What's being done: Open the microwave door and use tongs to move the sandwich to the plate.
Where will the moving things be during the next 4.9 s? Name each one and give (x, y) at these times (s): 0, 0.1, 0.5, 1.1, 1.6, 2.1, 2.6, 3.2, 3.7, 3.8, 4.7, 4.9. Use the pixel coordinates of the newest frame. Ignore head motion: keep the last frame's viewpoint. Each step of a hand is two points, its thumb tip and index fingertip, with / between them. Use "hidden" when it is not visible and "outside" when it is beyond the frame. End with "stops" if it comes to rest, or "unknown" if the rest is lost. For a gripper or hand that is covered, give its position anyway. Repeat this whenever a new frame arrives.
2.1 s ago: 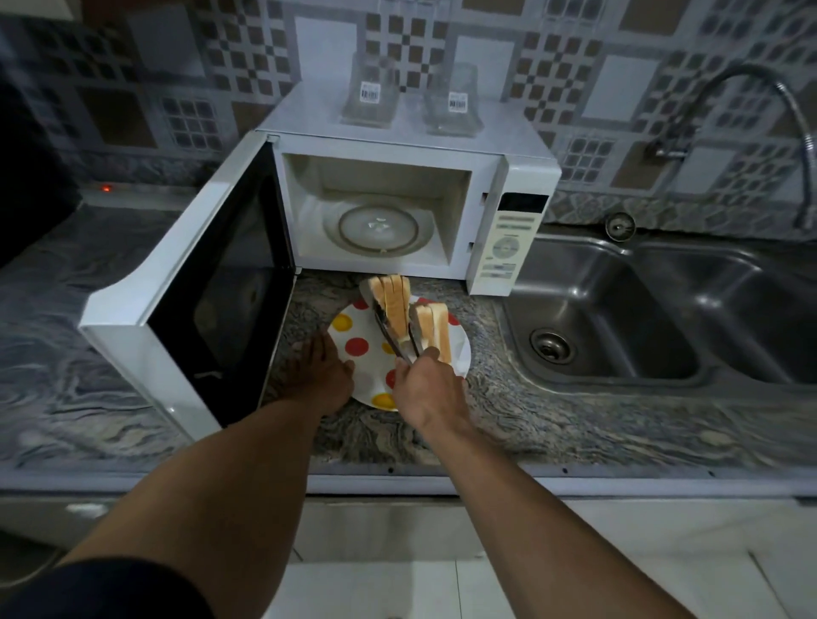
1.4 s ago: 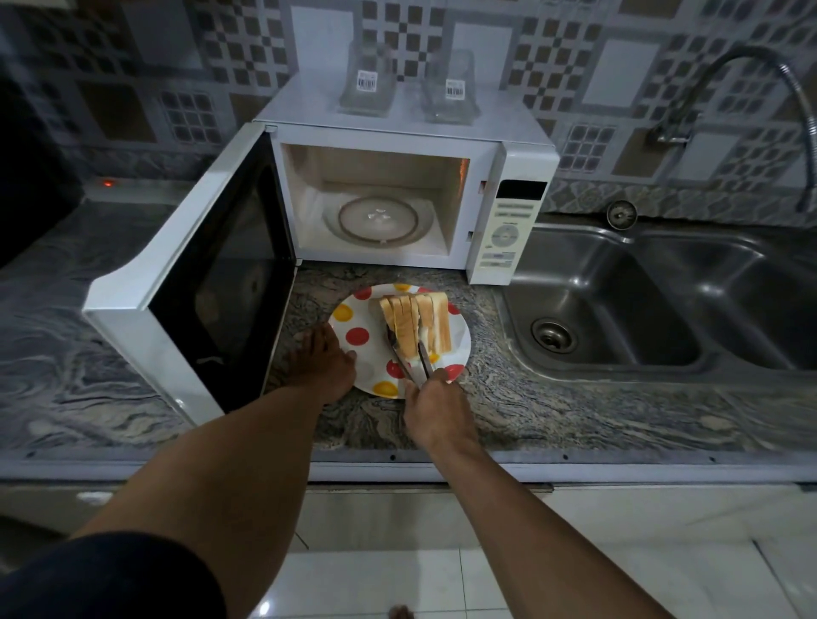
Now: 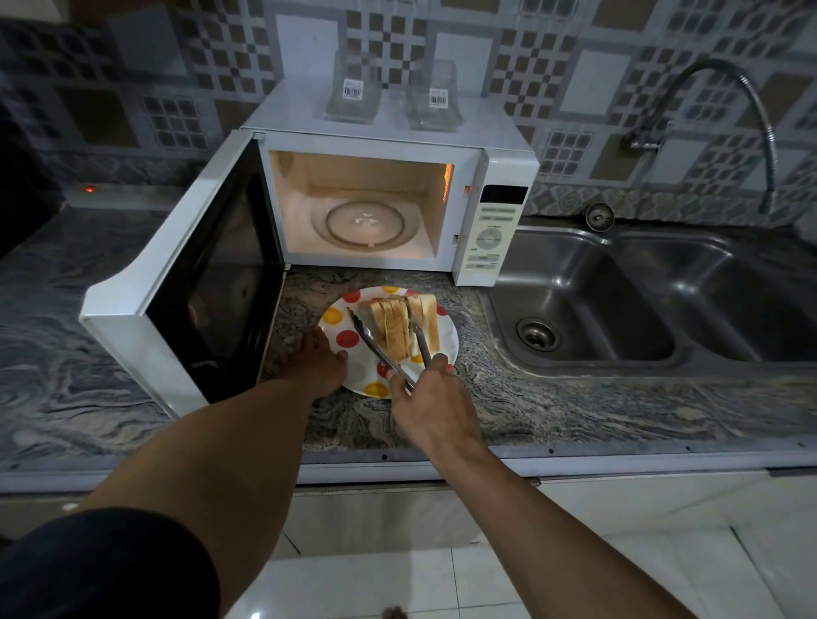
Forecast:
metal tongs: (400, 351) (398, 346) (398, 310) (368, 276) (373, 284) (373, 285) (374, 294) (370, 293) (367, 296) (367, 297) (377, 310) (380, 305)
left hand: (343, 347)/(316, 325) (342, 345)/(315, 324) (352, 332)/(332, 333) (343, 264)/(364, 283) (369, 268)/(375, 272) (366, 262)/(374, 265) (364, 266)/(374, 270) (361, 265)/(369, 267) (359, 268)/(367, 268) (361, 271)/(368, 272) (363, 280)/(375, 289) (365, 279)/(377, 289)
right hand: (397, 368)/(433, 365) (397, 363)/(433, 362) (394, 326)/(427, 330) (376, 293)/(379, 310) (378, 301)/(374, 319) (386, 357)/(387, 357) (380, 333)/(391, 321) (380, 345)/(382, 332) (377, 353)/(378, 342) (375, 352)/(379, 343) (390, 317)/(374, 286) (394, 315)/(376, 288)

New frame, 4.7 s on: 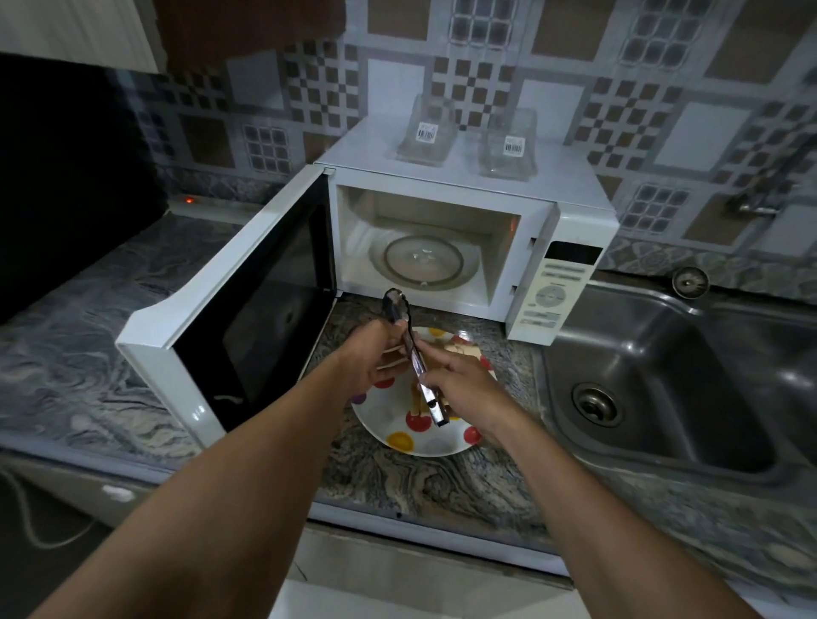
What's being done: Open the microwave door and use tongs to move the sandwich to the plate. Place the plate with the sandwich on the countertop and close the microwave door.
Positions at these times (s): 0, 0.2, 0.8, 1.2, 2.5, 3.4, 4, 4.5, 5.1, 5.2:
metal tongs: (415, 359) (419, 353) (419, 353) (412, 348) (389, 389) (385, 386) (392, 378) (393, 372) (374, 415) (350, 449)
toasted sandwich: (419, 389) (419, 389) (419, 389) (419, 389) (419, 389) (419, 389) (454, 367) (463, 389) outside outside
toasted sandwich: (463, 352) (463, 352) (463, 352) (463, 352) (463, 352) (463, 352) (483, 377) (497, 379) (530, 476) (519, 539)
white polka-dot plate: (424, 392) (424, 392) (424, 392) (424, 392) (424, 392) (424, 393) (434, 391) (440, 387) (444, 435) (428, 469)
left hand: (405, 325)/(417, 335) (408, 324)/(419, 335) (401, 330)/(416, 340) (406, 333)/(410, 333) (403, 365)/(382, 350) (369, 372)/(359, 371) (375, 364)/(374, 358) (376, 354)/(380, 344) (348, 398)/(352, 374) (327, 424)/(334, 401)
right hand: (425, 372)/(415, 334) (431, 369)/(417, 336) (433, 368)/(408, 341) (422, 363)/(406, 340) (498, 404)/(492, 374) (487, 383)/(488, 373) (496, 379)/(500, 359) (513, 378)/(515, 356) (549, 435)/(552, 397) (547, 472)/(550, 425)

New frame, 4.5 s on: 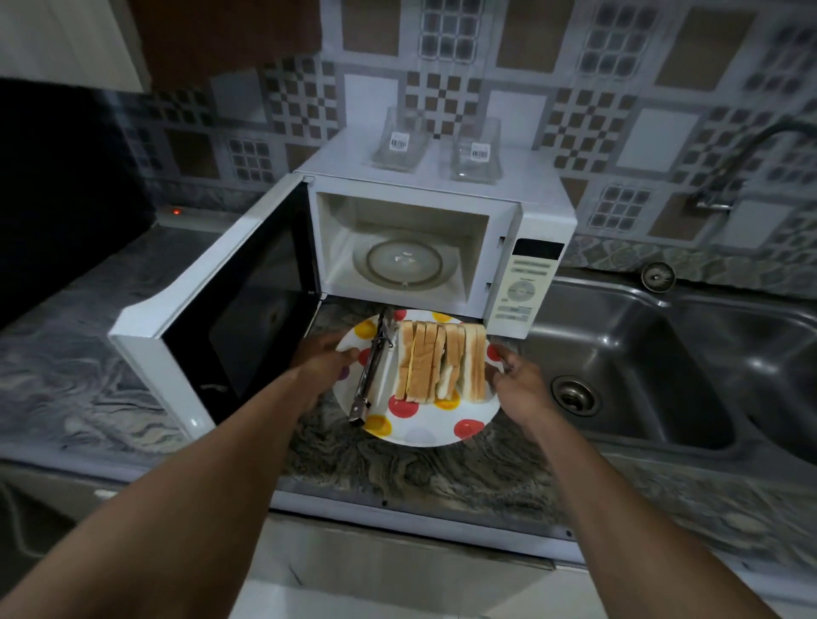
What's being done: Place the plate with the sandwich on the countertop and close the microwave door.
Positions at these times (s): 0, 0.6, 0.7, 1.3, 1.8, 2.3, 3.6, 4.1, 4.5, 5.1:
metal tongs: (371, 365) (350, 395) (328, 423) outside outside outside (88, 346) (98, 326) stops
toasted sandwich: (416, 361) (415, 395) (397, 423) outside outside outside (109, 343) (109, 336) stops
toasted sandwich: (462, 362) (475, 473) (457, 547) hidden outside outside (122, 341) (130, 342) stops
white polka-dot plate: (417, 378) (398, 471) (369, 537) hidden hidden outside outside outside outside outside
left hand: (355, 348)/(359, 339) (323, 384)/(328, 363) (303, 407)/(310, 388) outside outside outside (73, 330)/(72, 317) (68, 331)/(74, 320) (44, 305)/(53, 294) (134, 228)/(155, 222)
right hand: (484, 366)/(486, 345) (508, 410)/(513, 377) (503, 441)/(509, 400) outside/(239, 521) outside/(8, 464) outside/(28, 340) (162, 343)/(187, 328) (168, 342)/(188, 338) (177, 336)/(203, 316) (93, 273)/(127, 259)

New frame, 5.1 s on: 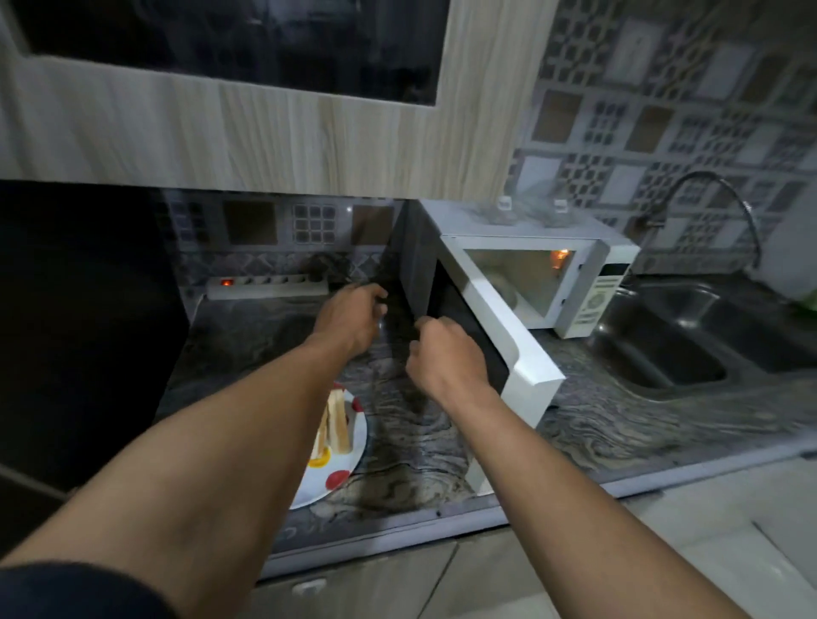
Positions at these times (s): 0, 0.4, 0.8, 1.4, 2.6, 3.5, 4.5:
microwave door: (483, 345) (477, 365) (505, 345) (525, 303) (513, 293) (515, 291) (516, 286)
left hand: (379, 305)/(382, 296) (489, 283)/(492, 261) (522, 284)/(518, 264) (554, 262)/(534, 240) (542, 246)/(522, 227) (547, 240)/(525, 224) (549, 244)/(530, 220)
right hand: (413, 347)/(418, 331) (495, 331)/(504, 287) (542, 307)/(564, 271) (578, 269)/(579, 238) (568, 249)/(569, 237) (569, 243)/(566, 233) (580, 253)/(581, 222)

